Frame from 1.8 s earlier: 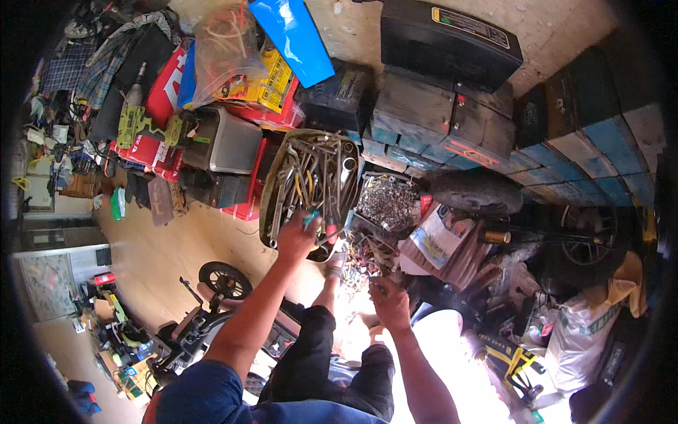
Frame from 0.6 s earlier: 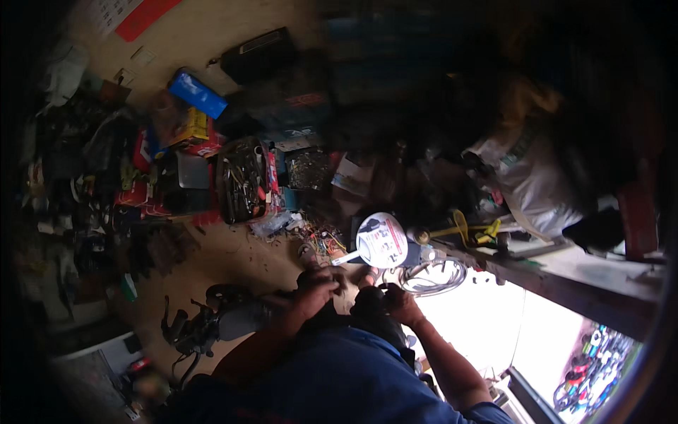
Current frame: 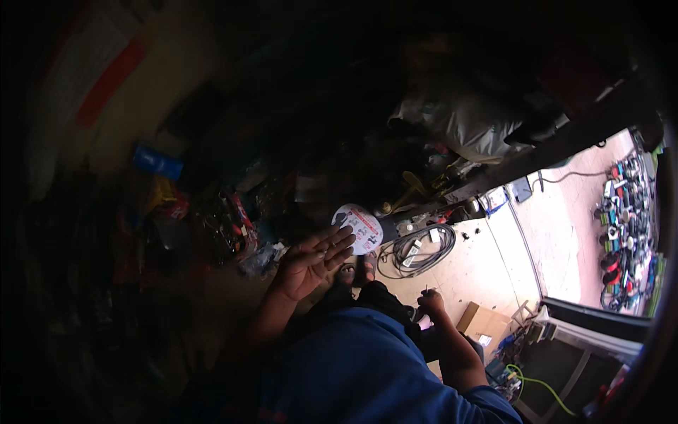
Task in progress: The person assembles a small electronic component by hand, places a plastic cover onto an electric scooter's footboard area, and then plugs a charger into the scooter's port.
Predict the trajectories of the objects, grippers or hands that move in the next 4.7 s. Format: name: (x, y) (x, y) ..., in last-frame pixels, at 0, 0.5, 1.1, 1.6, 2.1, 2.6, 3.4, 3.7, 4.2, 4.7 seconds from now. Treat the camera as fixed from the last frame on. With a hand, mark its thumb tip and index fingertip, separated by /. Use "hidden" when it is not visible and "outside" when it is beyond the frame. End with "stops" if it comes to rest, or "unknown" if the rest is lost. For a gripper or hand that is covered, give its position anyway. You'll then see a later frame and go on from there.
teal-handled screwdriver: (426, 295) (425, 316) (500, 336) (486, 341) (490, 342) (487, 349) hidden hidden hidden outside
small metal lock part: (319, 252) (359, 252) (484, 264) (541, 276) (555, 337) hidden hidden hidden hidden hidden
left hand: (323, 255)/(337, 226) (349, 246)/(372, 224) (458, 255)/(470, 245) (531, 258)/(525, 262) (543, 322)/(539, 323) (534, 329)/(529, 329) (505, 407)/(498, 409) outside outside outside
right hand: (419, 299)/(421, 295) (415, 320)/(421, 316) (498, 332)/(505, 333) (485, 340)/(491, 340) (490, 339)/(494, 343) (490, 345)/(488, 353) (494, 410)/(489, 410) outside outside outside

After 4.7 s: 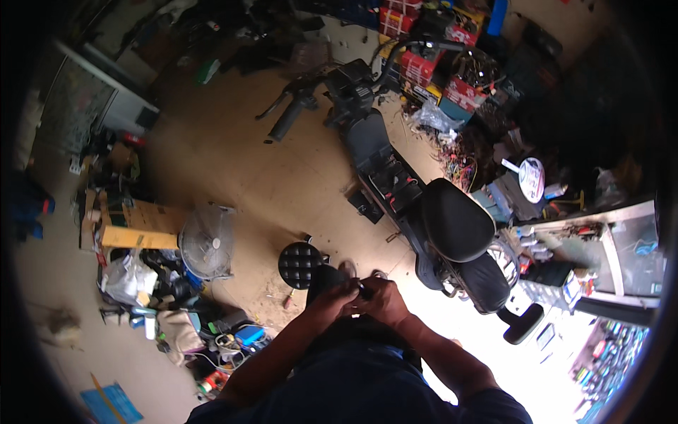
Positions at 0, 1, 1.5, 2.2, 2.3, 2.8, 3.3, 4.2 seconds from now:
teal-handled screwdriver: (363, 290) (362, 262) (363, 256) (395, 205) (404, 192) (368, 221) (359, 232) hidden
silver lock cylinder: hidden (398, 182) (398, 182) (401, 180) (402, 185) (366, 212) (352, 216) (341, 208)
left hand: (354, 290)/(364, 284) (355, 219)/(360, 216) (365, 216)/(365, 215) (365, 225)/(365, 224) (370, 229)/(367, 227) (366, 212)/(367, 214) (356, 216)/(354, 218) (342, 210)/(343, 212)
right hand: (351, 305)/(359, 290) (359, 262)/(359, 265) (358, 256)/(365, 258) (400, 185)/(404, 188) (399, 191)/(401, 193) (360, 219)/(361, 219) (355, 229)/(352, 230) (376, 222)/(374, 224)

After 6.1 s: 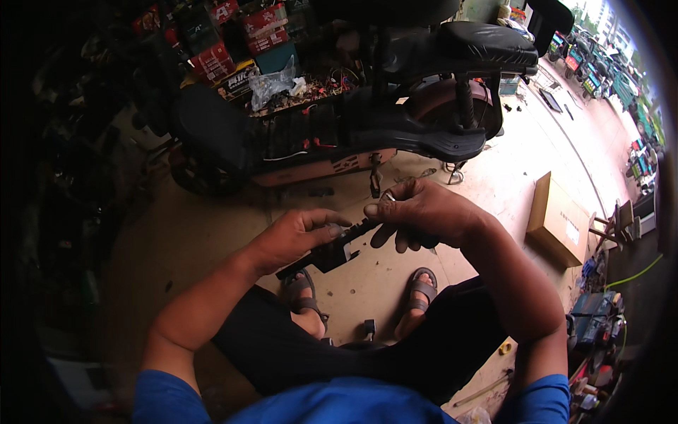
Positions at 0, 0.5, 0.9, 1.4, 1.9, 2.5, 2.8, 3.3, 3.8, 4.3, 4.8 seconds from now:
teal-handled screwdriver: (415, 229) (424, 223) (426, 221) (420, 225) (402, 250) (384, 280) (384, 287) (403, 236) hidden hidden hidden
black ribbed plastic cover: (328, 249) (338, 248) (357, 245) (367, 234) (350, 248) (334, 279) (333, 283) (329, 285) (326, 285) (327, 278) (327, 277)
left hand: (340, 227)/(348, 230) (342, 243)/(353, 235) (344, 236)/(354, 233) (347, 251)/(349, 209) (332, 263)/(337, 216) (323, 290)/(337, 253) (323, 292)/(334, 261) (317, 291)/(326, 274) (314, 293)/(324, 276) (320, 285)/(327, 267) (317, 286)/(327, 265)
right hand: (370, 212)/(379, 224) (384, 194)/(388, 212) (391, 184)/(387, 205) (391, 182)/(384, 199) (384, 216)/(380, 230) (364, 268)/(364, 278) (360, 275)/(368, 284) (397, 242)/(400, 238) (378, 267)/(378, 266) (381, 263)/(383, 263) (377, 258)/(380, 261)

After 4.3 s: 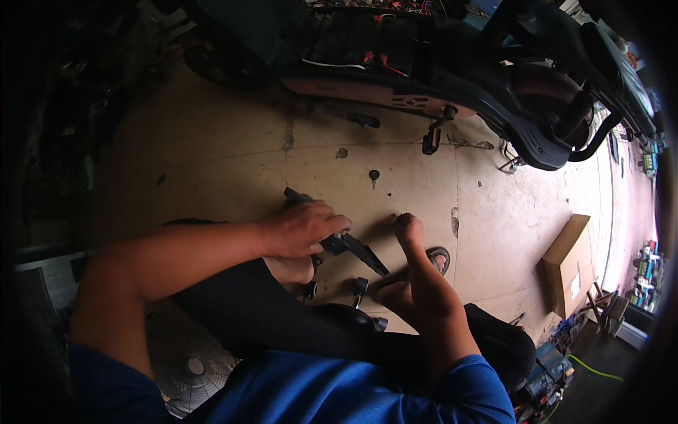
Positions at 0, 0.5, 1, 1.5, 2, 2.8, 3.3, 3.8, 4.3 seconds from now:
teal-handled screwdriver: hidden hidden (399, 190) (356, 231) (364, 228) (371, 258) (362, 252) (361, 252) (350, 254)
left hand: (327, 246)/(345, 229) (324, 246)/(344, 227) (332, 240)/(352, 213) (330, 239)/(358, 212) (332, 241)/(360, 213) (331, 239)/(352, 223) (329, 245)/(348, 233) stops
right hand: (397, 220)/(399, 220) (395, 212)/(397, 216) (385, 196)/(385, 200) (340, 242)/(354, 240) (340, 240)/(358, 240) (364, 270)/(367, 245) (358, 256)/(362, 243) (359, 253)/(360, 242) (349, 260)/(346, 236)

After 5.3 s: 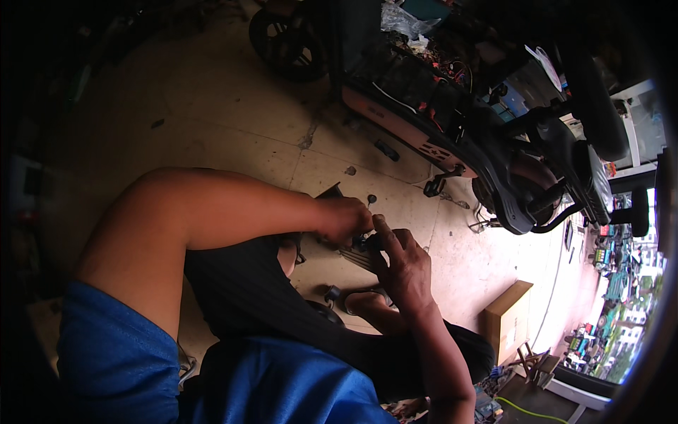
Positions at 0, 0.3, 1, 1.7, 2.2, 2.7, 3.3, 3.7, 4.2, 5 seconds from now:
black ribbed plastic cover: (354, 248) (355, 248) (350, 248) (354, 248) (341, 236) (351, 243) (349, 242) (347, 239) stops
right hand: (380, 254)/(381, 219) (376, 259)/(376, 223) (373, 290)/(373, 245) (373, 291)/(376, 243) (357, 292)/(371, 242) (374, 259)/(371, 245) (367, 257)/(373, 239) (366, 273)/(369, 244) (373, 295)/(366, 253) (377, 276)/(377, 241)

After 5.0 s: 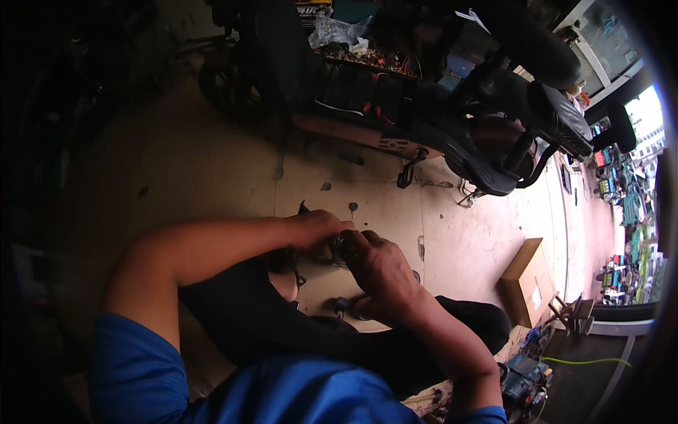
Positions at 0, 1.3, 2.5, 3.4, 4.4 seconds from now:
teal-handled screwdriver: (342, 243) (347, 244) (404, 226) (370, 227) (448, 321)
black ribbed plastic cover: (326, 248) (334, 251) (345, 252) (349, 222) (388, 259)
left hand: (326, 254)/(349, 239) (328, 251)/(353, 238) (325, 267)/(339, 246) (329, 245)/(343, 227) (401, 316)/(393, 289)
right hand: (359, 275)/(346, 243) (349, 253)/(353, 239) (396, 227)/(400, 232) (367, 234)/(369, 233) (421, 322)/(417, 312)

